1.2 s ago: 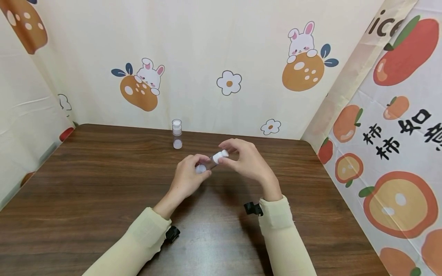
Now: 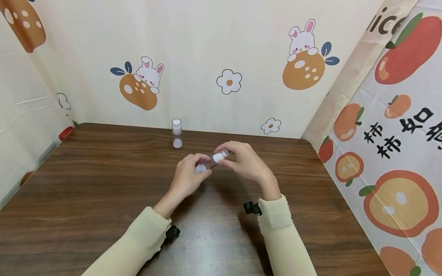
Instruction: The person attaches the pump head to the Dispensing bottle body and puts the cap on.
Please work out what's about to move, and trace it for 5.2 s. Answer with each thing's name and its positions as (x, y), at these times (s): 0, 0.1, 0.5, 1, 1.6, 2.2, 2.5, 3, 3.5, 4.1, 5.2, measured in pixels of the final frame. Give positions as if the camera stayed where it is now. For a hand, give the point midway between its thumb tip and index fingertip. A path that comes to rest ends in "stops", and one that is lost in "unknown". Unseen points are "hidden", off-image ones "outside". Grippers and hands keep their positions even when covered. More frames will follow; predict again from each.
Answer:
right hand: (217, 160) (217, 159) (217, 159) (217, 159) (217, 159) (217, 158) (224, 153) (236, 147) (243, 145) (244, 151) (244, 157)

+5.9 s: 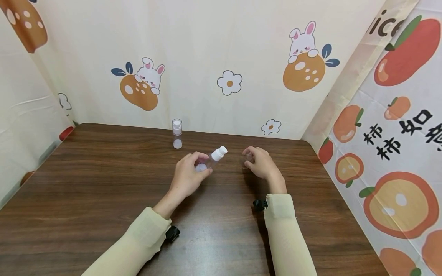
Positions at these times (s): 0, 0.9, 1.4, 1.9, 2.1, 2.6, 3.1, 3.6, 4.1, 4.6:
clear plastic cap: (249, 156) (245, 149) (239, 144) (232, 144) (231, 143) (228, 146) (225, 150) (224, 151) stops
right hand: (245, 159) (244, 150) (242, 145) (236, 143) (234, 143) (231, 146) (227, 149) (224, 151) (222, 152) (221, 153)

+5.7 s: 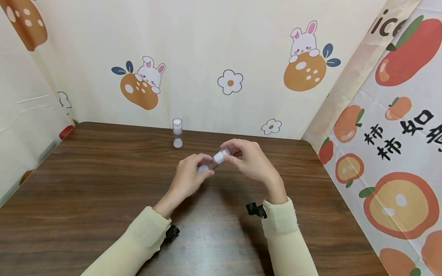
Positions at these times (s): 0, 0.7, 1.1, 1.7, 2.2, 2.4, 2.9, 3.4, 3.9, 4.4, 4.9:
clear dispensing bottle body: (209, 165) (209, 165) (209, 166) (209, 165) (210, 166) (210, 167) (210, 163) (208, 152) (209, 142) (205, 137) (206, 139)
white pump head: (221, 156) (221, 157) (221, 157) (221, 157) (221, 158) (221, 157) (220, 153) (216, 141) (214, 131) (210, 126) (209, 128)
clear plastic cap: (224, 154) (223, 155) (223, 156) (223, 155) (224, 155) (223, 155) (222, 150) (218, 139) (216, 128) (210, 123) (209, 125)
left hand: (212, 167) (212, 168) (212, 168) (212, 168) (213, 169) (213, 169) (214, 165) (211, 154) (211, 143) (207, 138) (206, 139)

